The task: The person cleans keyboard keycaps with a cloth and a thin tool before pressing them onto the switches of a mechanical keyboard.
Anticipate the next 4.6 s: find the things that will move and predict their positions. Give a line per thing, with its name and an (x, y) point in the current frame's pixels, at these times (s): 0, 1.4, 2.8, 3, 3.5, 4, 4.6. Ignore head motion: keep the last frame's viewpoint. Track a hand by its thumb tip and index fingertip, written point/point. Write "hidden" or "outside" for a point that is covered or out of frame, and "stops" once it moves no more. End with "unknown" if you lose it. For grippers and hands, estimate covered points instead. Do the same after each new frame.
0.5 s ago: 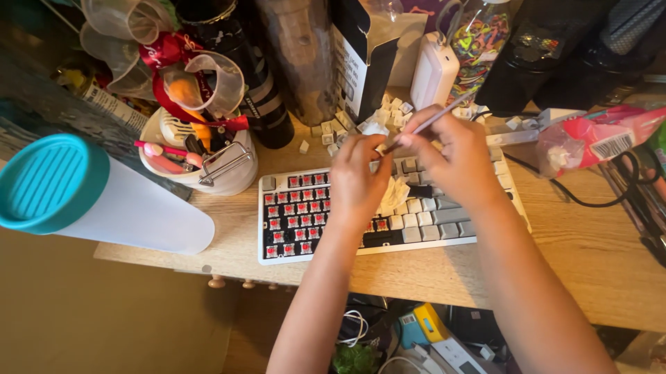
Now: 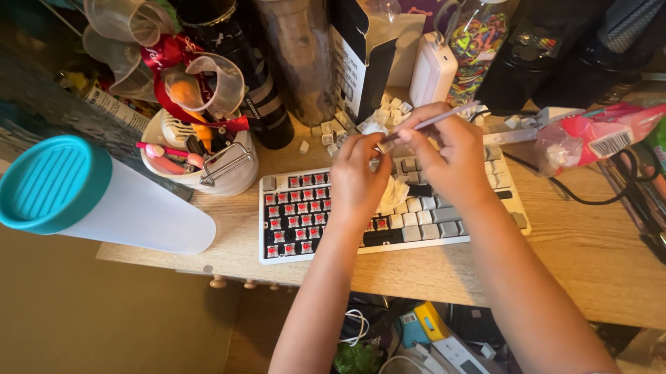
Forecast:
thin lilac cleaning tool: (429, 122) (416, 117) hidden hidden hidden (339, 173) (339, 173)
crumpled stained white cloth: (393, 195) (393, 195) (301, 171) (308, 176) stops
black keycap puller: (420, 190) (420, 190) (397, 187) (403, 201) (375, 250) hidden hidden
small white keycap: (381, 149) (355, 143) hidden hidden hidden hidden hidden
left hand: (386, 154)/(379, 137) (353, 144)/(346, 121) (339, 173)/(340, 168) (354, 175)/(353, 166) (366, 184)/(362, 181) (364, 208)/(360, 207) (396, 289)/(385, 288)
right hand: (403, 134)/(405, 131) (398, 132)/(395, 124) (405, 187)/(401, 176) (406, 167)/(400, 161) (392, 221)/(399, 206) (400, 211)/(394, 206) (409, 263)/(407, 256)

